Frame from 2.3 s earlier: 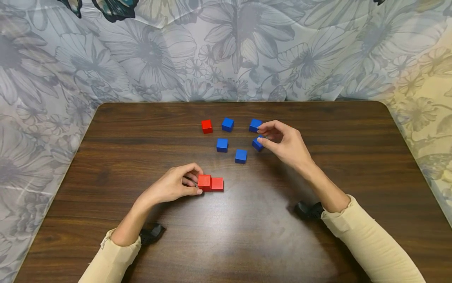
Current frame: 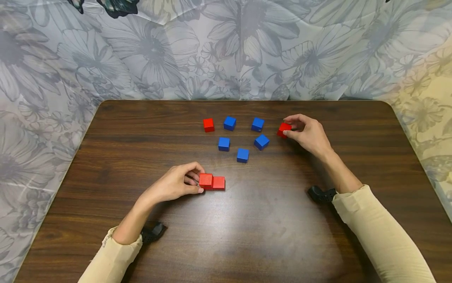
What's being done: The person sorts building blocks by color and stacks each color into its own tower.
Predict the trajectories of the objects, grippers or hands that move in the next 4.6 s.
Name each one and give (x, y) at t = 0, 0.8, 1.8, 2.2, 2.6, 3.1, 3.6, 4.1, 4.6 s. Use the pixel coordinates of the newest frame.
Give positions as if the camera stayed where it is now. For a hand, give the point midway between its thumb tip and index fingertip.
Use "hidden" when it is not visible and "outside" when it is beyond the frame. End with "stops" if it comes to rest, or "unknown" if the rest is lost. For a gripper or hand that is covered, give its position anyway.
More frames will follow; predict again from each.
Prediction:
red block: (284, 130) (285, 129) (284, 129) (283, 130) (279, 132) (273, 137) (265, 143) (255, 151) (246, 158)
right hand: (292, 126) (293, 128) (291, 128) (289, 129) (285, 132) (279, 137) (272, 144) (261, 152) (251, 160)

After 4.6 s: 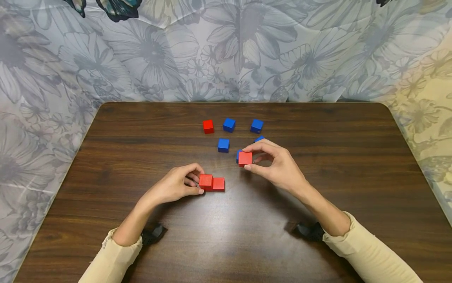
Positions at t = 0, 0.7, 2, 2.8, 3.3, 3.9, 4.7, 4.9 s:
red block: (245, 159) (234, 167) (220, 179) stops
right hand: (250, 160) (239, 167) (226, 180) (223, 183) (223, 183) (224, 183) (224, 158) (225, 152)

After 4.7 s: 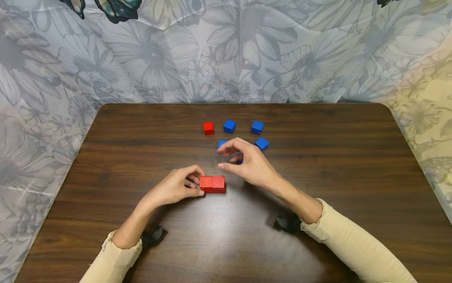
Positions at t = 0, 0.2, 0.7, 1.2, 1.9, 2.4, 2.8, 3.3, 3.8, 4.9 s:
right hand: (225, 159) (225, 154) (221, 138) (219, 127) (217, 120) (218, 122) (216, 125) (216, 126) (216, 125) (219, 121)

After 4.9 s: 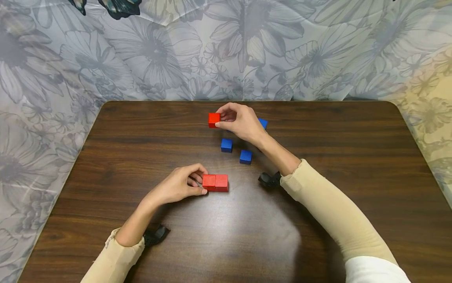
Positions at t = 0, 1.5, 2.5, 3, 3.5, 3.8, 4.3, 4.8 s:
red block: (215, 120) (216, 144) (216, 162) (216, 170) (215, 176) stops
right hand: (222, 119) (225, 143) (224, 163) (225, 170) (224, 178) stops

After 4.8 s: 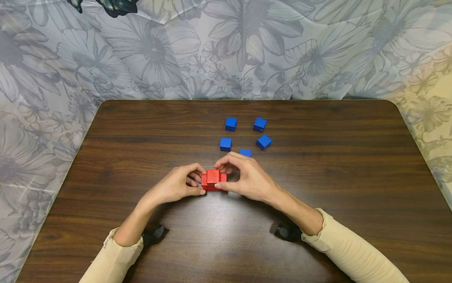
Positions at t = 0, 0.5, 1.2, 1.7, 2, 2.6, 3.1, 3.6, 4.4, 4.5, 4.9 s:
left hand: (212, 186) (208, 179) (219, 155) (229, 152) (234, 152) (242, 153) (245, 155) (244, 151) (241, 149) stops
right hand: (221, 178) (228, 171) (248, 155) (255, 152) (257, 152) (255, 155) (254, 159) (252, 157) (250, 152) stops

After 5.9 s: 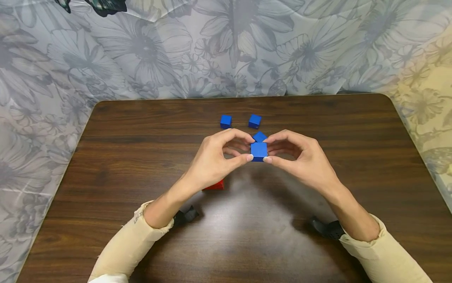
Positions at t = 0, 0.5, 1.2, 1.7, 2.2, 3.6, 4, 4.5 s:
blue block: (259, 152) (269, 159) (271, 166) (269, 174) (269, 177) (264, 180) stops
left hand: (259, 151) (270, 159) (273, 166) (272, 174) (271, 178) (267, 180) stops
right hand: (272, 152) (282, 160) (283, 169) (281, 175) (280, 179) (276, 183) unknown

